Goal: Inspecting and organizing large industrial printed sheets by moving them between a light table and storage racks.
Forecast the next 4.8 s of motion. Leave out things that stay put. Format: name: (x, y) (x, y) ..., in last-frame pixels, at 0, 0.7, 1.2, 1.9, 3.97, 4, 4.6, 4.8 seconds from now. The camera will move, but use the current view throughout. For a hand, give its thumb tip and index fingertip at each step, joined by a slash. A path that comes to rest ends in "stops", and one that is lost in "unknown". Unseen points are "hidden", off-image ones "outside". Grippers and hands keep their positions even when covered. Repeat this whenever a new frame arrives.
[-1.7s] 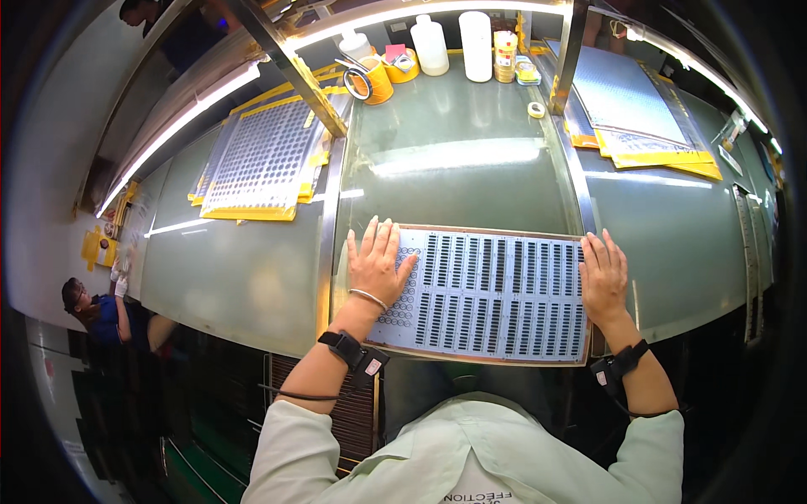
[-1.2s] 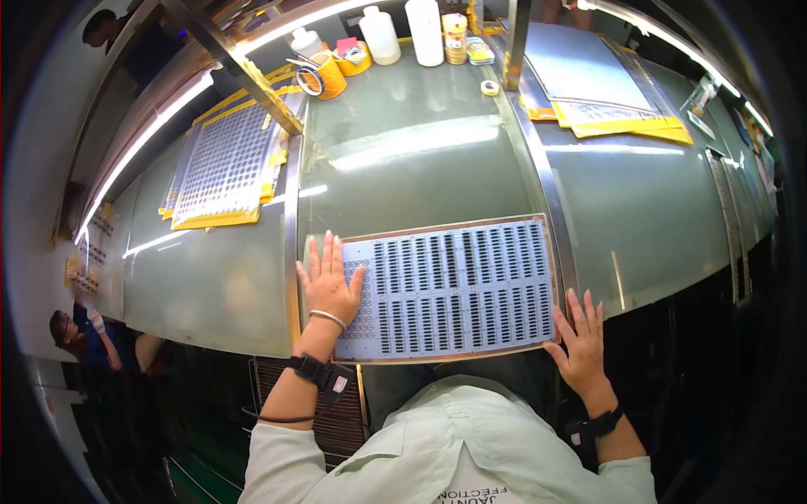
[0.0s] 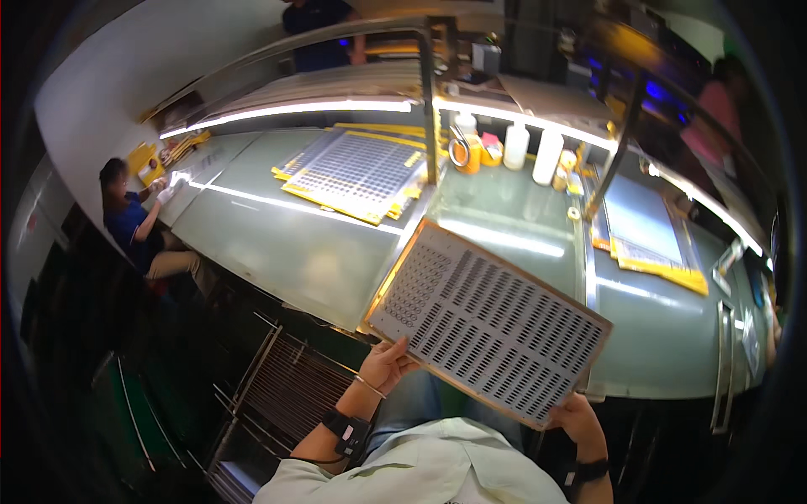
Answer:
copper-edged board with printed pattern: (489, 325) (424, 10) hidden hidden hidden hidden hidden hidden
blue coated board: hidden hidden hidden (684, 156) (689, 326) stops
blue coated board: hidden hidden hidden hidden outside outside (691, 414) (666, 361)
transparent film with dark mesh pattern: hidden hidden hidden (684, 156) (689, 326) stops
left hand: (401, 337)/(416, 336) (381, 304)/(365, 286) (382, 310)/(368, 292) (358, 312)/(347, 291) (610, 380)/(625, 349) (612, 377)/(626, 345) (612, 362)/(605, 364) (591, 313)/(593, 329)
right hand: (551, 408)/(546, 397) (420, 18)/(417, 16) (371, 134)/(363, 141) (692, 179)/(683, 182) outside outside (654, 499)/(662, 488) (641, 431)/(650, 417)

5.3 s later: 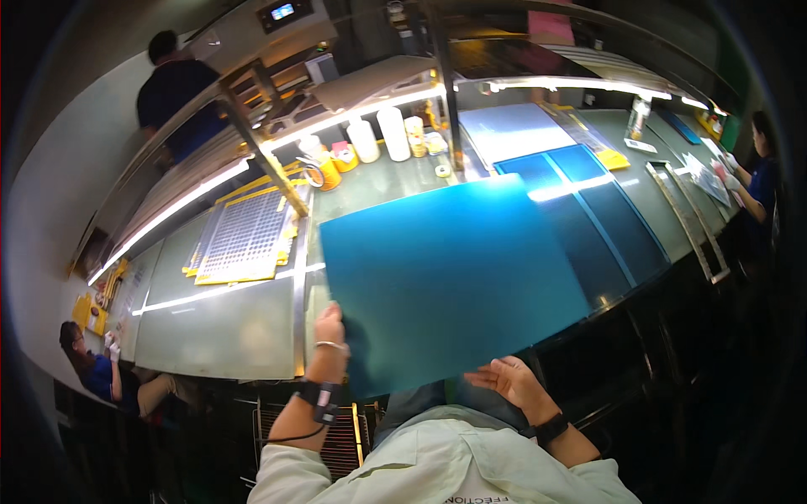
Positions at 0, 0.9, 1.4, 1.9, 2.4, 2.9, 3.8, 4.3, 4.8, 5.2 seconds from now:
blue coated board: (586, 220) (586, 220) (622, 229) (611, 266) (620, 265) (617, 265) (619, 238) (612, 254) stops
blue coated board: (448, 283) (395, 300) (392, 297) (422, 285) stops
transparent film with black stripes: hidden hidden hidden (589, 273) (596, 270) (597, 268) (563, 271) (547, 276) (404, 291) (407, 301)
transparent film with dark mesh pattern: (586, 220) (586, 220) (627, 223) hidden hidden hidden hidden hidden hidden hidden
left hand: (330, 300)/(339, 304) (278, 307)/(287, 313) (285, 306)/(284, 317) (524, 268)/(554, 283) (542, 282)/(571, 296) (537, 276)/(568, 294) (513, 289)/(516, 285) (444, 271)/(446, 276) (305, 350)/(304, 358) (301, 369)/(299, 381)
right hand: (494, 362)/(479, 358) (603, 312)/(614, 309) (699, 273)/(693, 271) (603, 361)/(600, 343) (558, 384)/(573, 362) (570, 368)/(575, 363) (681, 339)/(689, 325) (635, 362)/(635, 354) (527, 327)/(535, 323) (528, 338)/(538, 335)

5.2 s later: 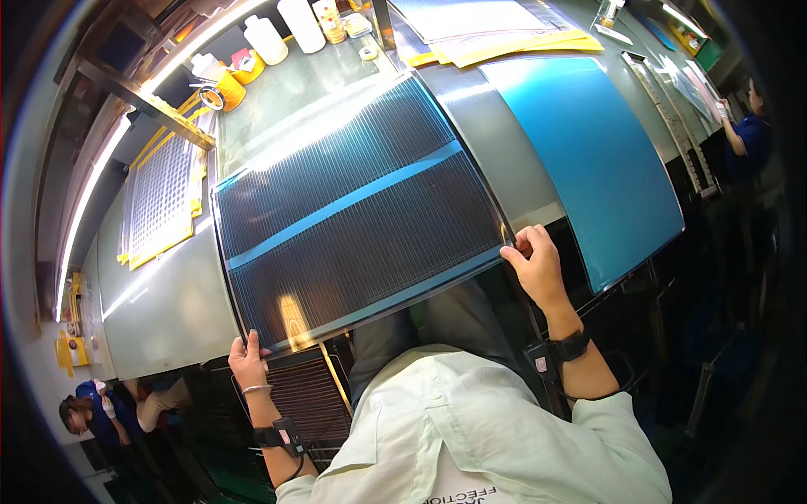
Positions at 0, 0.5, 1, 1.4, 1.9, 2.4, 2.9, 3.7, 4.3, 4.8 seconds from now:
blue coated board: (353, 214) (353, 214) (353, 214) (353, 214) (353, 214) (353, 214) (353, 214) (353, 214) (283, 253) (372, 220)
transparent film with black stripes: (353, 210) (354, 209) (361, 202) (364, 205) (365, 207) (370, 215) (380, 216) (380, 216) (351, 188) hidden
left hand: (251, 331)/(254, 343) (252, 346)/(250, 344) (268, 342)/(260, 339) (270, 342)/(260, 335) (271, 346)/(254, 338) (269, 320)/(245, 300) (252, 193)/(233, 186) (275, 281)/(245, 266) (100, 349)/(109, 336) (346, 293)/(315, 246)
right hand: (506, 251)/(519, 247) (502, 246)/(516, 243) (521, 239)/(532, 243) (525, 240)/(533, 238) (468, 157)/(460, 137) (427, 101)/(428, 82) (435, 103)/(435, 82) (565, 284)/(567, 259) (577, 147)/(552, 135) (498, 91)/(499, 88)

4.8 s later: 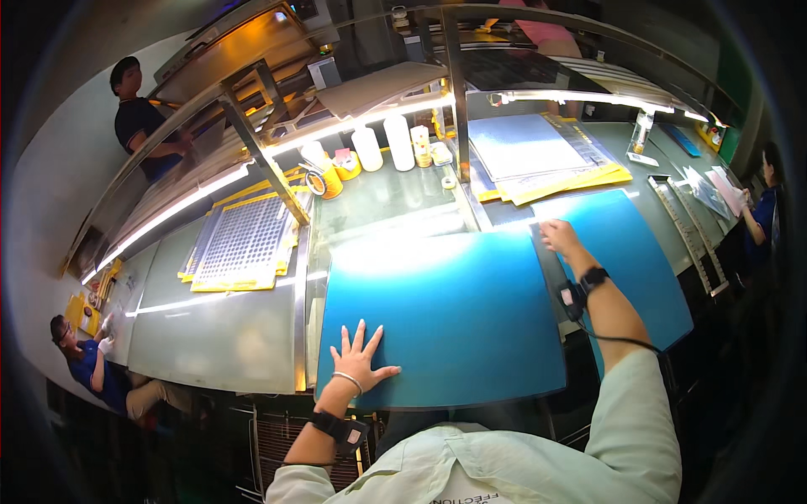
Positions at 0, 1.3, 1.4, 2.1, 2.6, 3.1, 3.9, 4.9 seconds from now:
blue coated board: (627, 265) (608, 289) (608, 289) (616, 281) (605, 274) stops
transparent film with dark mesh pattern: hidden (613, 292) (613, 291) (675, 216) (570, 292) (439, 309) (425, 311) (415, 317)
left hand: (401, 370)/(384, 328) (551, 293)/(584, 304) (551, 292)/(583, 305) (583, 290)/(572, 301) (482, 256)/(501, 266) (324, 335)/(329, 334) (301, 293)/(306, 289) (332, 264)/(324, 259)
right hand: (545, 225)/(545, 222) (573, 395)/(584, 373) (570, 389)/(578, 375) (762, 315)/(757, 302) (678, 360)/(677, 350) (563, 370)/(559, 369) (549, 370)/(555, 374) (561, 375)/(566, 377)

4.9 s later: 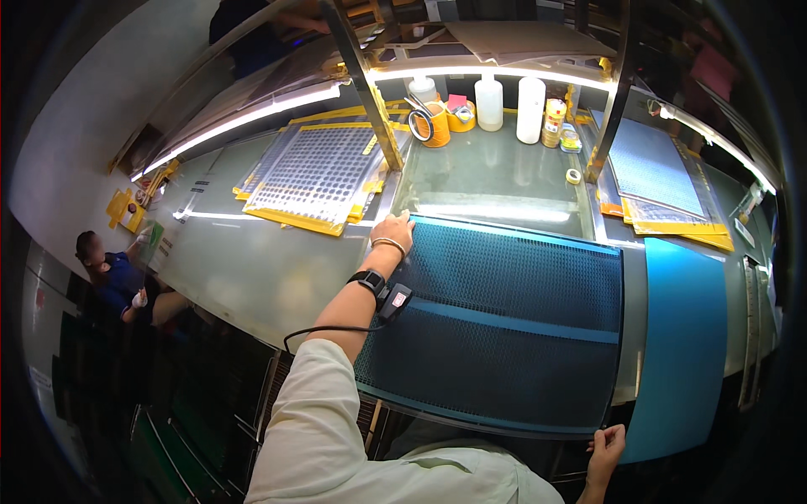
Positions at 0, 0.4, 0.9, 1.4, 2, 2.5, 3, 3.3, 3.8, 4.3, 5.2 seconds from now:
blue coated board: (681, 346) (681, 346) (681, 346) (681, 346) (681, 346) (681, 346) (681, 346) (673, 342) (649, 405) hidden (646, 473)
blue coated board: (494, 324) (494, 324) (494, 324) (494, 324) (523, 319) hidden (690, 73) (696, 86) stops
transparent film with dark mesh pattern: (494, 321) (502, 320) (502, 320) (502, 320) (528, 327) hidden (691, 73) (696, 86) stops
left hand: (415, 224)/(406, 214) (408, 230)/(398, 213) (423, 237)/(399, 216) (407, 274)/(379, 248) (354, 366)/(359, 370) (684, 187)/(690, 177) (597, 423)/(585, 426) (615, 420)/(612, 430) (562, 410)/(552, 417) (529, 419)/(526, 417) (445, 377)/(442, 381)
right hand: (601, 430)/(604, 435) (603, 342)/(612, 315) (605, 268)/(618, 250) (597, 430)/(614, 410) (610, 445)/(613, 422) unknown

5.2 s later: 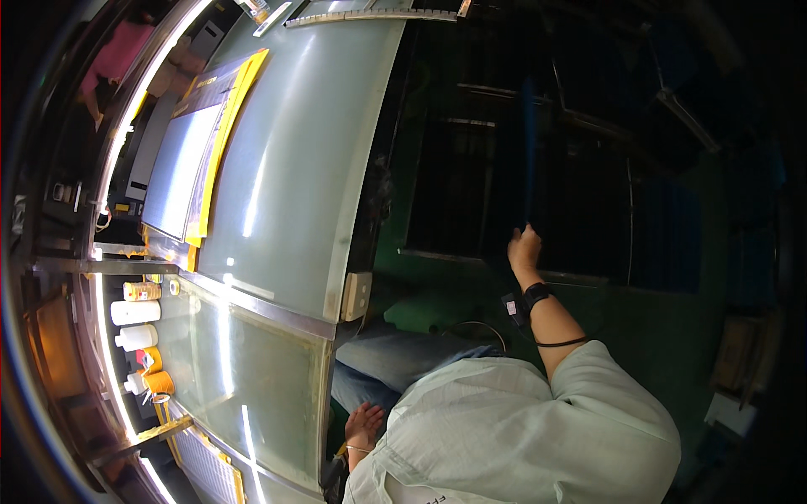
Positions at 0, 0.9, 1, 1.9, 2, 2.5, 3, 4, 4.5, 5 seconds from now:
blue board with small holes: hidden hidden hidden (638, 155) (642, 101) (395, 85) (275, 321) (179, 415) (264, 374) (270, 366)
left hand: (356, 406)/(365, 403) (343, 414)/(351, 410) (340, 416)/(346, 411) (362, 397)/(366, 393) (357, 388)/(360, 382) (293, 360)/(300, 332) (267, 413)/(267, 402) outside (269, 468)/(262, 456) (310, 448)/(280, 438)
right hand: (515, 229)/(522, 224) (578, 214)/(580, 212) (583, 217)/(586, 213) (662, 216)/(665, 214) (676, 205)/(676, 204) (529, 161)/(519, 119) (350, 346)/(338, 336) (126, 305)/(128, 289) (291, 298)/(285, 310) (137, 86)/(146, 112)

